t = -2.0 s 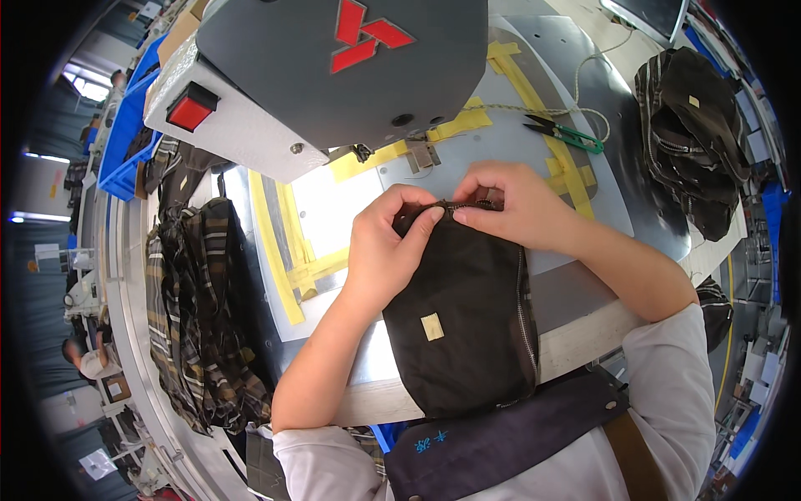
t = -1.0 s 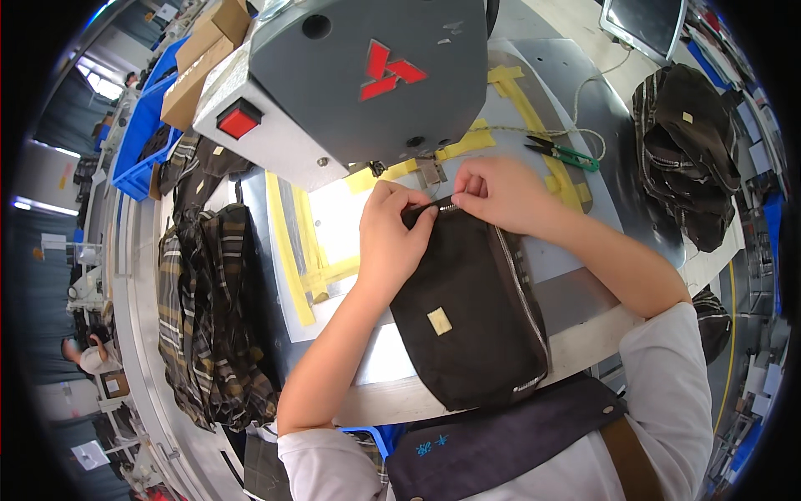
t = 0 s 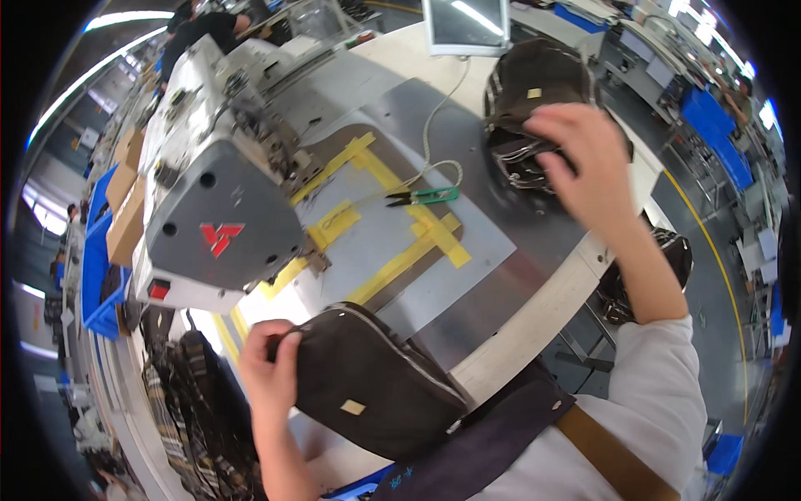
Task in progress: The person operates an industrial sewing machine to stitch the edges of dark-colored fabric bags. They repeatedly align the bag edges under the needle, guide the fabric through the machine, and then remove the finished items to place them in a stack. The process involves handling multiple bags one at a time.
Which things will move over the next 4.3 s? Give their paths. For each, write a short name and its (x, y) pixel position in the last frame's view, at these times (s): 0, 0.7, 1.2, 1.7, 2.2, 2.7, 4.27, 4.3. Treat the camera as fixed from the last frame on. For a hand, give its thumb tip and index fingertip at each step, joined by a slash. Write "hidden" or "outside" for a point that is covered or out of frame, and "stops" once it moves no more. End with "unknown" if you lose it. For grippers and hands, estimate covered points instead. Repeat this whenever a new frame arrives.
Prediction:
dark zippered fabric bag: (373, 382) (212, 432) stops
dark zippered fabric bag: (541, 90) (464, 296) (408, 320) (416, 342) (416, 349) (417, 355) (410, 359) (410, 359)
left hand: (294, 336)/(288, 332) (226, 395)/(182, 354) (323, 336)/(338, 324) (335, 301)/(328, 290) (353, 304)/(344, 297) (341, 299)/(339, 298) (329, 295)/(328, 293) (330, 295)/(328, 292)
right hand: (553, 157)/(539, 127) (503, 332)/(506, 323) (390, 188)/(349, 226) (358, 281)/(352, 265) (349, 275)/(346, 270) (352, 286)/(348, 280) (357, 301)/(350, 299) (359, 303)/(351, 301)

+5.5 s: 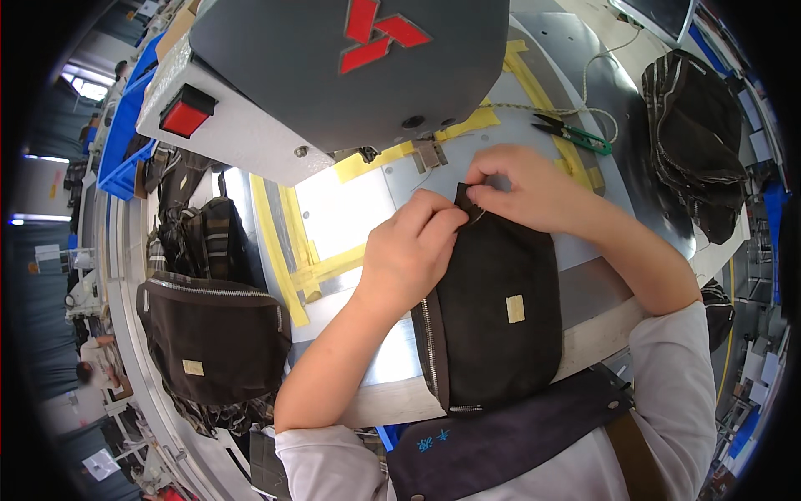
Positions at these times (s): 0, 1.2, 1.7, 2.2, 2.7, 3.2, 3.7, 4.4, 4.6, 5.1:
left hand: (450, 231)/(459, 221) (449, 227)/(444, 217) (440, 228)/(443, 215) (441, 217)/(435, 211) (439, 216)/(435, 210) (448, 223)/(440, 210) (434, 229)/(432, 221) (454, 232)/(438, 226) (454, 231)/(435, 232) (453, 230)/(437, 233)
right hand: (473, 200)/(476, 191) (472, 211)/(479, 205) (465, 231)/(469, 223) (470, 211)/(466, 198) (474, 214)/(474, 208) (462, 210)/(466, 195) (474, 236)/(471, 236) (465, 226)/(467, 208) (460, 222)/(462, 208) (460, 219)/(465, 211)

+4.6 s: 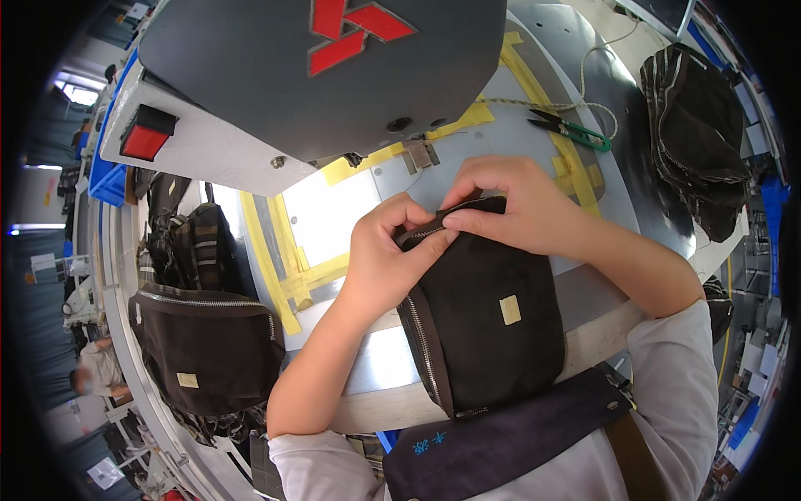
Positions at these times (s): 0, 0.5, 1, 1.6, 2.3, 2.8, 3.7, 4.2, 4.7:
dark zippered fabric bag: (483, 311) (481, 309) (483, 309) (483, 309) (483, 307) (481, 302) (476, 265) (479, 266) (482, 268)
left hand: (449, 234)/(428, 236) (447, 233)/(430, 236) (452, 243)/(434, 239) (445, 238)/(428, 234) (437, 221)/(429, 222) (432, 212)/(425, 218) (401, 157)/(393, 155) (400, 171)/(408, 157) (398, 193)/(419, 164)
right hand: (455, 225)/(457, 210) (454, 222)/(460, 212) (459, 226)/(456, 216) (456, 223)/(455, 206) (452, 215)/(453, 200) (448, 202)/(449, 194) (436, 149)/(443, 145) (433, 145)/(442, 135) (432, 148)/(440, 136)

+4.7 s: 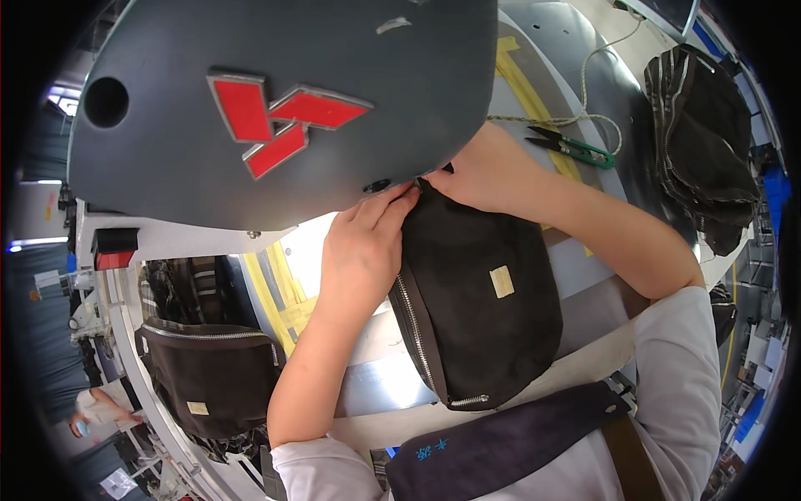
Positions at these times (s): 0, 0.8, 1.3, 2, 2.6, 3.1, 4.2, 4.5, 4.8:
left hand: (390, 221)/(410, 191) (425, 225)/(424, 189) (425, 231)/(427, 189) (389, 224)/(403, 195) (386, 230)/(414, 191) (392, 226)/(410, 197) (387, 222)/(406, 194) (385, 212)/(402, 184) (387, 215)/(405, 188)
right hand: (424, 170)/(432, 157) (428, 175)/(428, 165) (450, 186)/(438, 174) (450, 196)/(440, 181) (454, 195)/(446, 179) (455, 195)/(441, 175) (453, 191)/(440, 173) (451, 178)/(438, 162) (451, 180)/(438, 162)

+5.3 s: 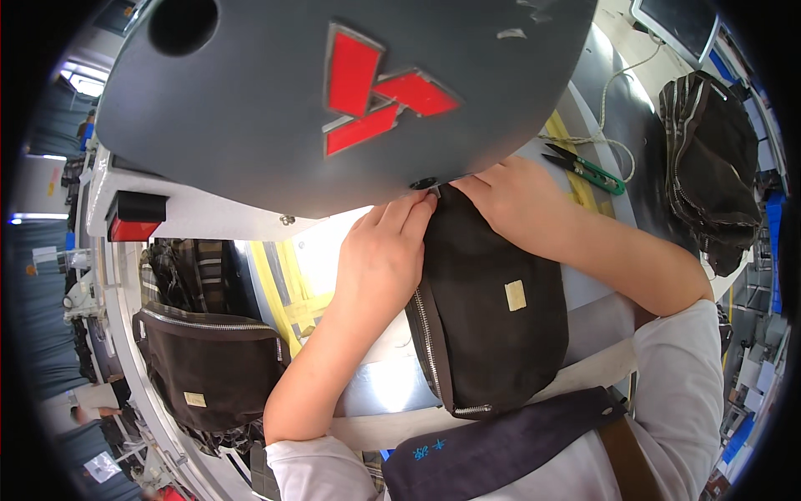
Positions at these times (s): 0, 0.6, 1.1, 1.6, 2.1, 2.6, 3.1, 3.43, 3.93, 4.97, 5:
dark zippered fabric bag: (491, 304) (491, 305) (490, 307) (490, 303) (485, 294) (496, 297) (504, 353) (493, 369) (492, 370) (504, 366) (505, 365)
green thread snips: (588, 170) (588, 170) (588, 170) (588, 170) (588, 170) (588, 170) (588, 170) (576, 184) (595, 183) (509, 176) (509, 176)
left hand: (410, 232)/(432, 204) (411, 233)/(445, 204) (408, 235)/(442, 204) (406, 230)/(438, 202) (404, 219)/(434, 193) (419, 226)/(450, 198) (470, 265)/(458, 248) (482, 306)/(471, 286) (479, 311)/(472, 293) (472, 285)/(455, 268) (472, 285)/(456, 269)
right hand: (476, 199)/(467, 181) (479, 200)/(471, 183) (478, 200)/(470, 184) (476, 199)/(464, 177) (475, 186)/(464, 169) (487, 188)/(466, 167) (505, 272)/(489, 276) (582, 194)/(574, 174) (599, 181)/(602, 167) (482, 275)/(484, 261) (480, 281)/(482, 266)

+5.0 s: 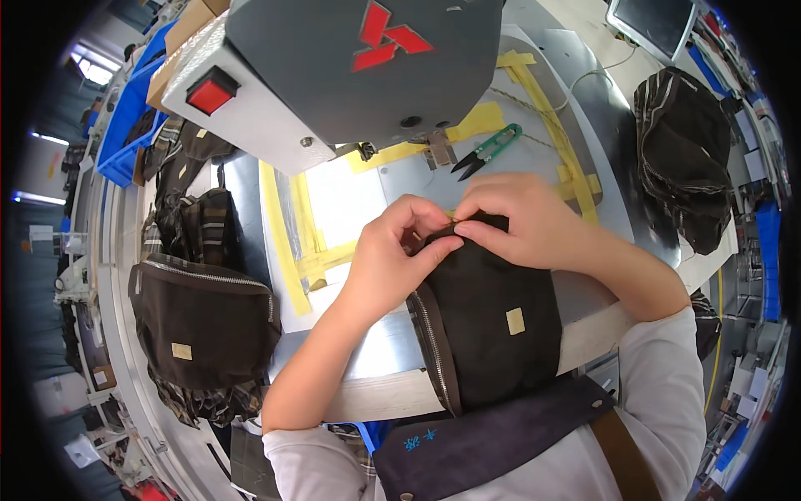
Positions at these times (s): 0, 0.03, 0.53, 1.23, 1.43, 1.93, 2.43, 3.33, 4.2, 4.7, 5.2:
dark zippered fabric bag: (488, 319) (489, 319) (490, 316) (492, 320) (492, 322) (489, 313) (510, 303) (509, 296) (499, 293) (694, 139) (705, 162)
left hand: (457, 242)/(442, 226) (457, 242)/(443, 228) (453, 250)/(438, 239) (436, 265)/(437, 251) (440, 267)/(437, 255) (443, 243)/(435, 229) (451, 238)/(448, 218) unknown
right hand: (466, 228)/(468, 219) (464, 234)/(466, 223) (456, 228)/(463, 229) (485, 268)/(484, 262) (488, 274)/(485, 268) (468, 245)/(463, 214) (540, 260)/(523, 255) (539, 262)/(519, 255) (541, 268)/(518, 255) (742, 150)/(734, 134) (705, 167)/(705, 141)

